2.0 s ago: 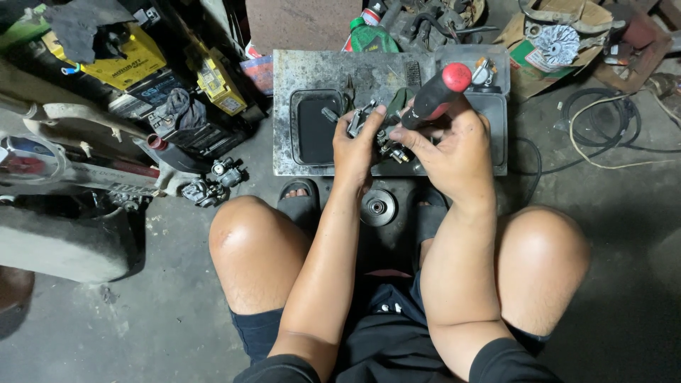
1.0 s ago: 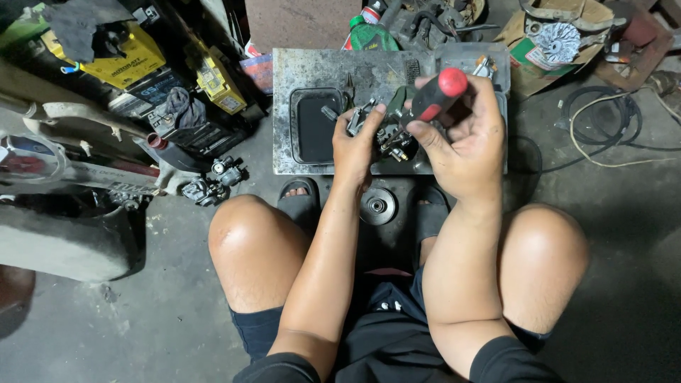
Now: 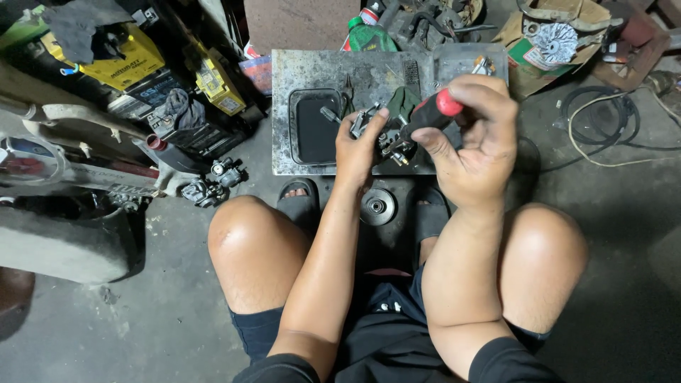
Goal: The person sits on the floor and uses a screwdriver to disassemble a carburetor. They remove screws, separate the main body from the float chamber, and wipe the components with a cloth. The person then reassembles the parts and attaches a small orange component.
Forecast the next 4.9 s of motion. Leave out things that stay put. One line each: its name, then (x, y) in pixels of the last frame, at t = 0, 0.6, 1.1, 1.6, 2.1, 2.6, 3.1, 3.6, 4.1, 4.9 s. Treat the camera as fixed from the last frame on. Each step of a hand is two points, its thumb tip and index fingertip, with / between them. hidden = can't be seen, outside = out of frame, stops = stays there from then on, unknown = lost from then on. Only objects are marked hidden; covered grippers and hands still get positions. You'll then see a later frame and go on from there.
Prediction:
right hand: (421, 131)/(452, 89) (458, 122)/(445, 72) (448, 123)/(434, 94) (426, 131)/(429, 94) (417, 137)/(431, 91) (453, 138)/(430, 85) (456, 128)/(433, 82) (419, 131)/(427, 95) (404, 137)/(422, 94) (420, 141)/(423, 95)

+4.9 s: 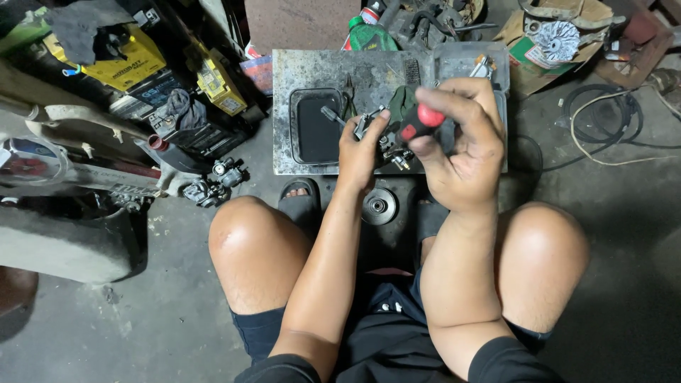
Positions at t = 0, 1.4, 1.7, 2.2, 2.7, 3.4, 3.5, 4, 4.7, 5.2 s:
red and black screwdriver: (417, 126) (421, 136) (423, 132) (430, 140) (438, 139) (420, 141) (424, 146) (422, 139) (429, 145) (436, 140)
left hand: (385, 114)/(363, 115) (385, 116)/(365, 117) (382, 114)/(358, 116) (380, 117)/(366, 117) (369, 119)/(359, 125) (373, 116)/(362, 122) stops
right hand: (420, 141)/(422, 95) (401, 150)/(416, 107) (455, 132)/(425, 96) (412, 151)/(418, 97) (452, 143)/(442, 116) (430, 149)/(420, 119) (407, 156)/(430, 123) (408, 148)/(424, 116) (412, 149)/(438, 124) (418, 141)/(442, 119)

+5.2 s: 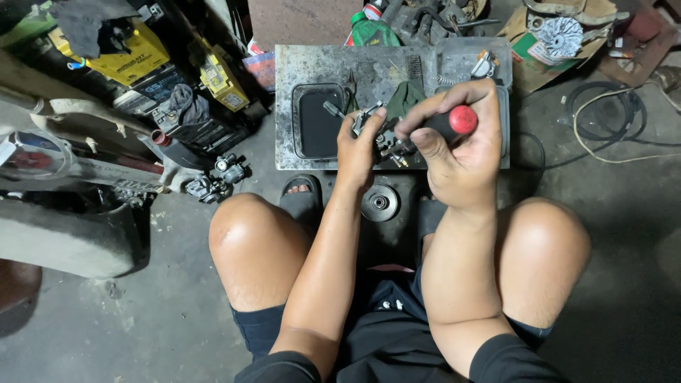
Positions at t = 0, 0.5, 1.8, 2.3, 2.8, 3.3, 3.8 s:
left hand: (377, 110)/(365, 112) (382, 109)/(370, 111) (384, 112)/(374, 113) (397, 115)/(385, 114) (397, 115)/(385, 116) (396, 119)/(384, 117) (390, 115)/(379, 116)
right hand: (420, 129)/(444, 108) (411, 133)/(443, 113) (434, 136)/(457, 109) (441, 153)/(435, 110) (446, 147)/(435, 113) (423, 144)/(428, 108) (415, 131)/(423, 108)

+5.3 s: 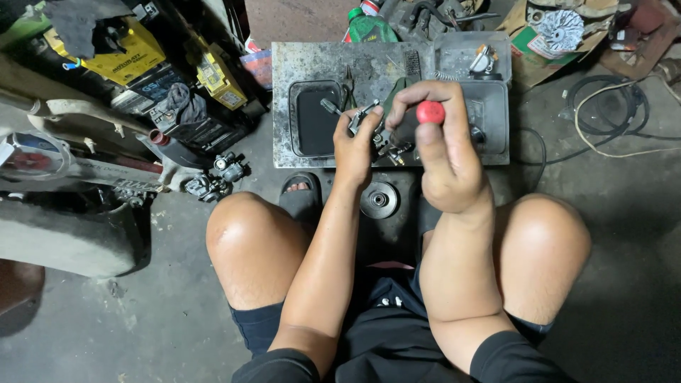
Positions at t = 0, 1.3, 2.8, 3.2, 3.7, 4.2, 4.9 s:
red and black screwdriver: (413, 123) (432, 133) (424, 124) stops
right hand: (428, 123)/(403, 99) (400, 136)/(427, 118) (446, 121)/(421, 108) (455, 129)/(423, 108) (442, 148)/(423, 103) (408, 147)/(426, 109) (451, 125)/(414, 104)

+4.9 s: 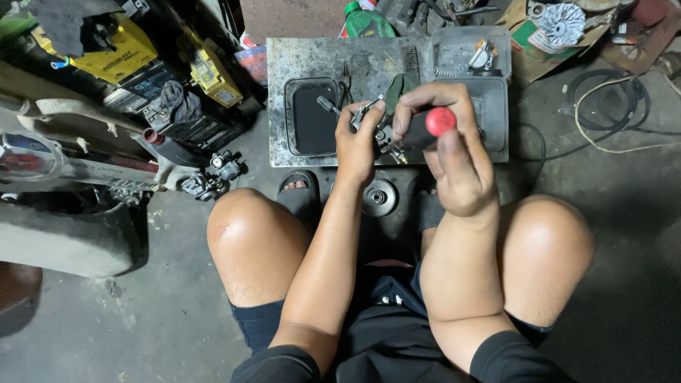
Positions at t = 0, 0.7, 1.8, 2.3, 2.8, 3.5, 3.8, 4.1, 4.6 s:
red and black screwdriver: (421, 130) (424, 134) (433, 137) (430, 134) (415, 127) (420, 131) (435, 124) (421, 123) (415, 128)
right hand: (448, 128)/(410, 106) (441, 136)/(410, 118) (413, 135)/(432, 124) (403, 142)/(439, 116) (408, 143)/(410, 105) (409, 143)/(428, 109) (410, 121)/(425, 106) (442, 127)/(422, 92) (410, 148)/(415, 108)

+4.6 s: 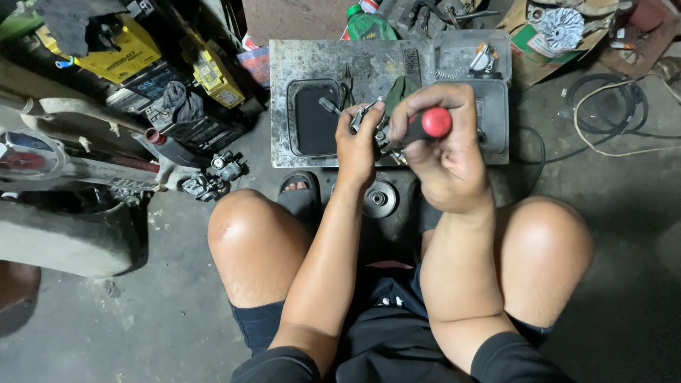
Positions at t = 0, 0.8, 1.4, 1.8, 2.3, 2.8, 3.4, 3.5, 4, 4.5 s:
metal carburetor: (382, 134) (380, 133) (378, 132) (376, 131) (367, 126) (360, 123) (349, 120) (345, 119) stops
red and black screwdriver: (418, 128) (415, 121) (409, 122) (410, 119) (402, 108) (401, 86) (444, 41) (423, 44) (382, 89) (367, 92)
left hand: (378, 107)/(370, 108) (374, 105)/(365, 108) (370, 104)/(361, 109) (366, 104)/(357, 110) (356, 102)/(351, 105) (345, 101)/(339, 104) (325, 107)/(326, 100) (321, 107)/(322, 100) (315, 110)/(313, 94) (310, 108)/(307, 94)
right hand: (414, 147)/(418, 108) (417, 131)/(415, 104) (414, 134)/(413, 104) (417, 132)/(411, 102) (379, 131)/(379, 118) (395, 111)/(394, 96) (435, 62)/(437, 51) (416, 71)/(418, 54) (376, 107)/(387, 107) (374, 113)/(375, 109)

